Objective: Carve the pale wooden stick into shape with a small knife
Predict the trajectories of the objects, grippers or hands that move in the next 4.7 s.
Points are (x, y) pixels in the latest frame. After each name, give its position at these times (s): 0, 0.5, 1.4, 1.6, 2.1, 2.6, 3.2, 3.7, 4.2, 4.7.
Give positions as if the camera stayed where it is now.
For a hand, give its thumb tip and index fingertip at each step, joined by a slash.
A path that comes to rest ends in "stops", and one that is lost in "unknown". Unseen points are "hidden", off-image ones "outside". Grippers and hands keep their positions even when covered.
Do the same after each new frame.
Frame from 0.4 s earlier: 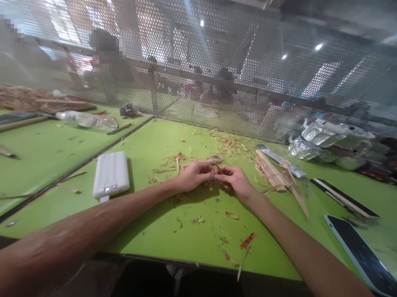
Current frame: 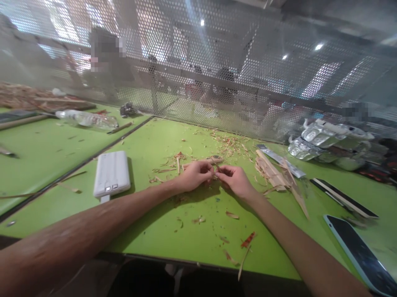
small carving knife: (216, 168) (216, 168) (217, 169) (216, 167) (225, 163) (225, 162) (225, 161) (226, 158) (227, 161) (227, 164)
left hand: (215, 174)/(212, 176) (215, 176)/(213, 177) (216, 173)/(214, 177) (215, 173)/(213, 174) (215, 170)/(212, 169) (214, 168)/(213, 174) (216, 169)/(213, 173) (215, 166)/(214, 172) (217, 168)/(214, 176) (216, 171)/(214, 176)
right hand: (211, 173)/(215, 176) (213, 173)/(214, 177) (213, 172)/(217, 176) (214, 174)/(214, 173) (222, 168)/(225, 168) (223, 170)/(223, 166) (223, 163)/(223, 166) stops

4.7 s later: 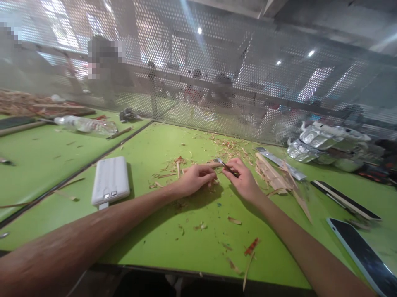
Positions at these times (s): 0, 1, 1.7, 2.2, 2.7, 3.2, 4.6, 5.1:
small carving knife: (228, 168) (229, 161) (223, 169) (223, 169) (230, 164) (224, 164) (222, 168) (218, 169)
left hand: (217, 175)/(215, 181) (211, 166)/(211, 169) (214, 165)/(213, 169) (215, 169)/(212, 172) (217, 172)/(214, 174) (216, 172)/(213, 175) (215, 178)/(213, 178) (212, 180)/(212, 181)
right hand: (223, 170)/(221, 171) (227, 165)/(220, 159) (221, 171)/(214, 167) (221, 171)/(214, 169) (226, 166)/(223, 164) (222, 170)/(219, 170) (217, 174)/(220, 173) (216, 177)/(216, 175)

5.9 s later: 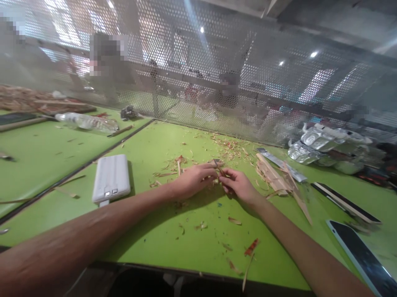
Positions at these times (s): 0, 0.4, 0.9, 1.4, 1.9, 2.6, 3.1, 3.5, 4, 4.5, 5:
left hand: (215, 178)/(218, 182) (214, 178)/(214, 181) (215, 180)/(215, 182) (216, 180)/(214, 182) (217, 180)/(217, 182) (219, 184)/(217, 183) (218, 183)/(216, 182) (217, 182)/(215, 182) (218, 185)/(218, 184) (217, 185)/(216, 187) (217, 179)/(215, 182)
right hand: (216, 176)/(218, 179) (218, 175)/(219, 178) (216, 177)/(220, 179) (216, 180)/(219, 181) (217, 179)/(218, 180) (218, 182)/(221, 182) (215, 181)/(219, 179) (215, 182)/(220, 182) (219, 184)/(221, 184) (224, 184)/(227, 183) (215, 180)/(221, 182)

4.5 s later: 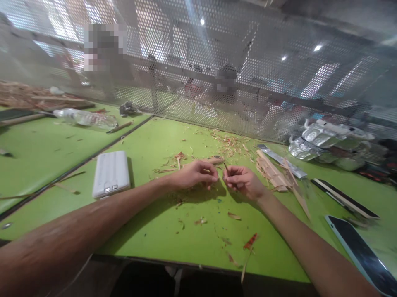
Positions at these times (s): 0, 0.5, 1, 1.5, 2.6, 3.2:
pale wooden stick: (206, 162) (206, 162) (206, 162) (205, 162) (209, 155) (217, 161)
left hand: (218, 180)/(216, 183) (217, 175)/(216, 177) (212, 173)/(209, 176) (208, 167)/(207, 170) (202, 156)/(204, 164) (218, 164)/(216, 167)
right hand: (224, 179)/(227, 179) (215, 175)/(221, 177) (213, 177)/(216, 178) (220, 168)/(221, 169) (230, 164)/(224, 165) (225, 166)/(220, 167)

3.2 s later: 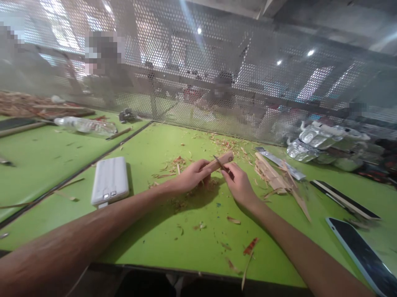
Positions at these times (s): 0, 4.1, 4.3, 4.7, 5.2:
small carving knife: (222, 166) (232, 174) (232, 174) (232, 164) (232, 156)
pale wooden stick: (215, 165) (205, 157) (203, 154) (201, 152) (203, 157)
left hand: (215, 169)/(214, 171) (211, 171)/(210, 165) (215, 166)/(211, 165) (213, 164)/(209, 164) (214, 171)/(206, 171)
right hand: (223, 170)/(218, 171) (257, 190)/(250, 190) (245, 172)/(238, 170) (246, 170)/(244, 168) (233, 158)/(229, 161)

